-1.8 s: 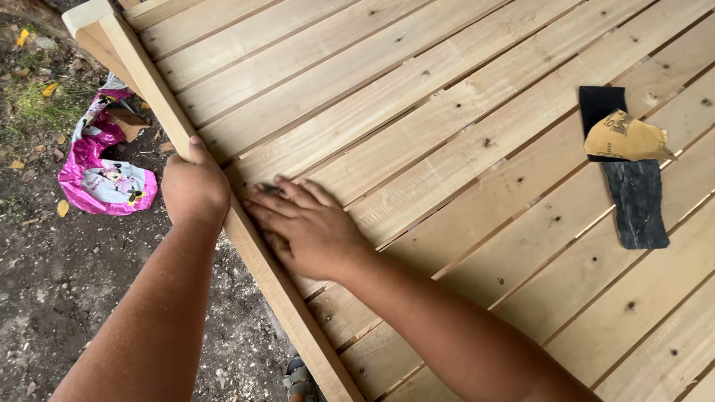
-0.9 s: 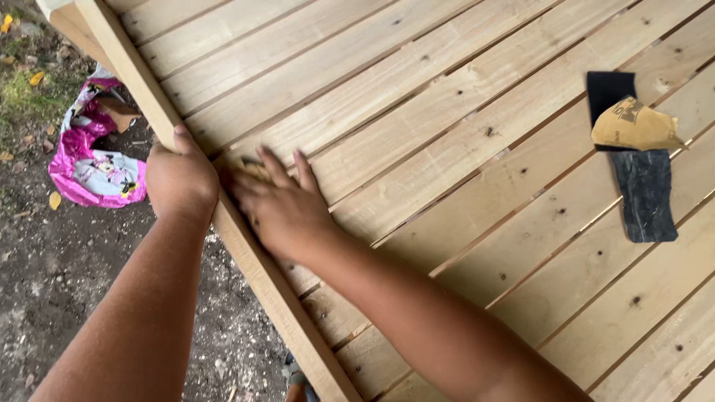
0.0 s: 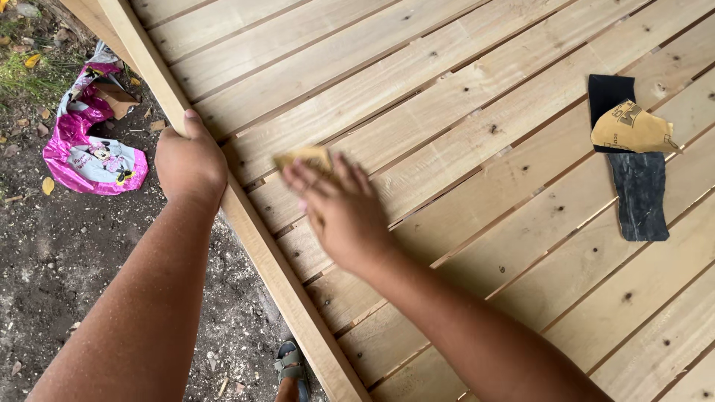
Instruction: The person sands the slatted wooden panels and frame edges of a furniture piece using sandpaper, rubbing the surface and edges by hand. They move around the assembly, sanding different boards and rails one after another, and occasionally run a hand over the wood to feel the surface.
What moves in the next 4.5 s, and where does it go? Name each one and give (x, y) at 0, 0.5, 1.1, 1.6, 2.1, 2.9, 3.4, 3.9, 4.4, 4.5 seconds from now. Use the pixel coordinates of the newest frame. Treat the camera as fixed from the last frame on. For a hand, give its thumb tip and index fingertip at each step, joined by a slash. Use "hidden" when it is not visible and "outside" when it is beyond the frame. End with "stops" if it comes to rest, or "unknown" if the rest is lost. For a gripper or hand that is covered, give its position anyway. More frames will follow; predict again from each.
small folded sandpaper piece, tan and black: (304, 162) (239, 123) (255, 148) (285, 200) (285, 202) (259, 160) (287, 204) (298, 223) (248, 145) (286, 205)
right hand: (299, 200)/(282, 162) (234, 163)/(218, 132) (259, 192)/(237, 166) (284, 242)/(260, 211) (295, 249)/(264, 221) (265, 199)/(237, 176) (295, 246)/(267, 218) (299, 259)/(274, 231) (259, 185)/(240, 169) (296, 242)/(263, 216)

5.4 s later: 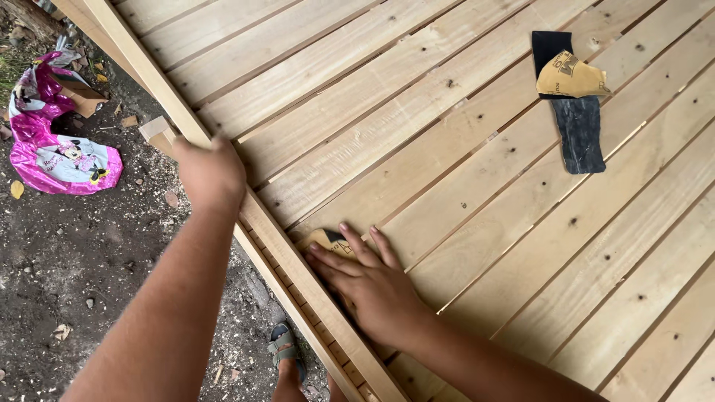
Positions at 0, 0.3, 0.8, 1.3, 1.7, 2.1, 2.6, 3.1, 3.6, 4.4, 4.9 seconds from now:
small folded sandpaper piece, tan and black: (330, 242) (261, 155) (314, 226) (316, 244) (254, 153) (326, 244) (318, 230) (273, 171) (262, 157) (258, 156) (282, 184)
left hand: (217, 130)/(173, 133) (217, 142)/(192, 151) (217, 146)/(193, 154) (210, 149)/(183, 156) (213, 142)/(187, 151) (217, 146)/(190, 152) (215, 143)/(190, 151) (214, 145)/(190, 150) (215, 144)/(189, 150) (212, 140)/(189, 149) (214, 139)/(182, 142)
right hand: (353, 283)/(319, 265) (281, 194)/(252, 178) (326, 258)/(293, 242) (331, 281)/(302, 266) (274, 193)/(242, 176) (344, 279)/(313, 266) (327, 268)/(301, 252) (288, 208)/(261, 194) (271, 194)/(248, 176) (270, 186)/(238, 169) (298, 210)/(262, 193)

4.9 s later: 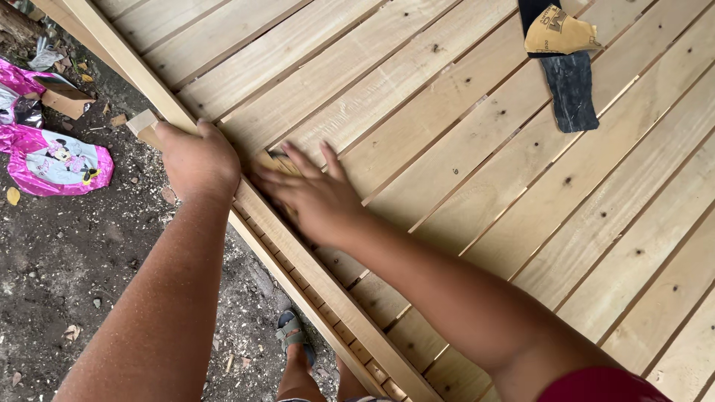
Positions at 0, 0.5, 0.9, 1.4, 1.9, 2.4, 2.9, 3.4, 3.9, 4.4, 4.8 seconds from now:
small folded sandpaper piece, tan and black: (276, 164) (336, 232) (251, 133) (278, 160) (347, 238) (405, 239) (307, 248) (312, 245) (318, 242) (318, 260) (317, 274)
left hand: (203, 123)/(171, 129) (204, 124)/(177, 132) (205, 120)/(180, 129) (205, 121)/(181, 131) (212, 110)/(144, 79) (380, 247)/(390, 240) (284, 246)/(316, 263) (390, 338)/(407, 343) (299, 257)/(325, 282) (416, 393)/outside (306, 263)/(318, 273)
right hand: (294, 190)/(257, 175) (357, 268)/(337, 268) (270, 164)/(229, 147) (295, 189)/(256, 175) (367, 276)/(339, 276) (432, 250)/(437, 236) (430, 320)/(445, 311) (459, 356)/(477, 359) outside outside outside

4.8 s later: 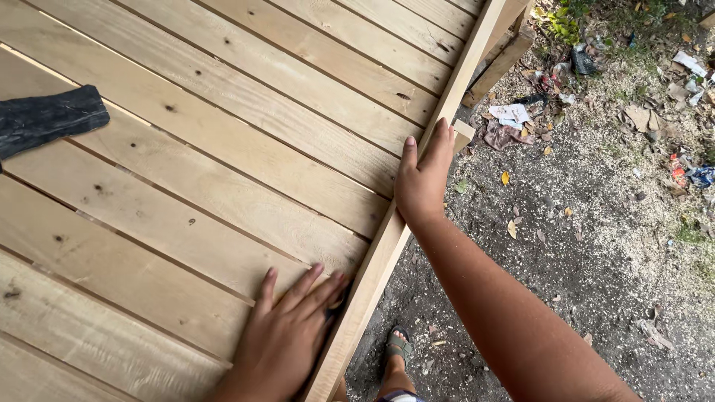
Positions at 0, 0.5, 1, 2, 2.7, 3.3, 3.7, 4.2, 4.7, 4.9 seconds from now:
small folded sandpaper piece, tan and black: (333, 299) hidden hidden hidden hidden hidden (321, 300) (360, 225) (394, 160) (406, 136)
left hand: (326, 315)/(332, 299) (364, 229)/(362, 227) (382, 185)/(396, 158) (360, 227)/(366, 212) (341, 241)/(345, 235) (379, 171)/(399, 144) (316, 304)/(325, 288) (356, 202)/(379, 173) (363, 189)/(383, 163) (401, 146)/(410, 120)
right hand: (411, 142)/(444, 120) (412, 139)/(444, 117) (407, 143)/(438, 119) (409, 141)/(436, 120) (402, 140)/(432, 119) (415, 145)/(441, 126) (415, 148)/(440, 128) (412, 148)/(437, 129) stops

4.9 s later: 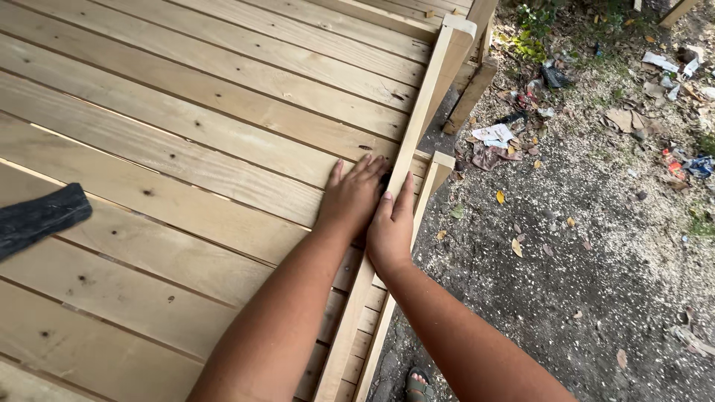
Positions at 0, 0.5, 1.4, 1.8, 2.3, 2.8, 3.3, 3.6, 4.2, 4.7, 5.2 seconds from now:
small folded sandpaper piece, tan and black: (382, 179) (338, 291) (321, 296) (314, 298) (375, 167) (295, 343) (376, 150) (362, 177) (381, 191) (399, 147) (399, 154)
left hand: (378, 189)/(383, 163) (326, 296)/(344, 266) (350, 240)/(362, 208) (327, 320)/(323, 316) (380, 185)/(375, 183) (299, 385)/(318, 341) (385, 168)/(385, 163) (374, 196)/(377, 183) (383, 195)/(384, 169) (395, 147)/(398, 132) (391, 158)/(395, 142)
right hand: (387, 194)/(406, 171) (388, 194)/(408, 171) (392, 186)/(415, 164) (391, 188)/(413, 165) (387, 193)/(408, 168) (386, 190)/(409, 168) (418, 124)/(424, 112) (424, 95)/(434, 86) (424, 92)/(437, 86) (427, 90)/(438, 84) (428, 89)/(442, 81)

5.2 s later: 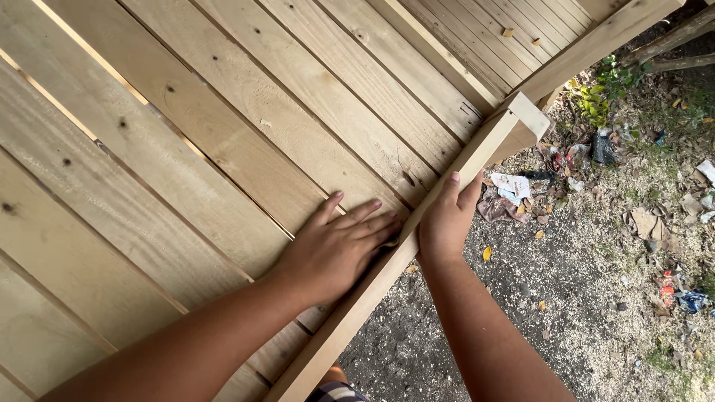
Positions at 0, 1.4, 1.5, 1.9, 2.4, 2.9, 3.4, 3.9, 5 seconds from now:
small folded sandpaper piece, tan and black: (388, 242) (337, 302) (361, 273) (331, 305) (230, 192) (328, 299) (359, 231) (466, 140) hidden
left hand: (375, 246)/(390, 222) (332, 304)/(356, 273) (349, 277)/(365, 253) (322, 309)/(344, 280) (240, 224)/(248, 185) (317, 304)/(341, 278) (358, 253)/(355, 247) (451, 151)/(455, 146) (448, 143)/(445, 145)
right hand: (457, 177)/(479, 166) (458, 170)/(481, 161) (457, 170)/(482, 163) (458, 168)/(482, 161) (440, 188)/(468, 177) (438, 189)/(466, 177) (436, 184)/(475, 169) (502, 96)/(494, 97) (481, 91)/(486, 98)

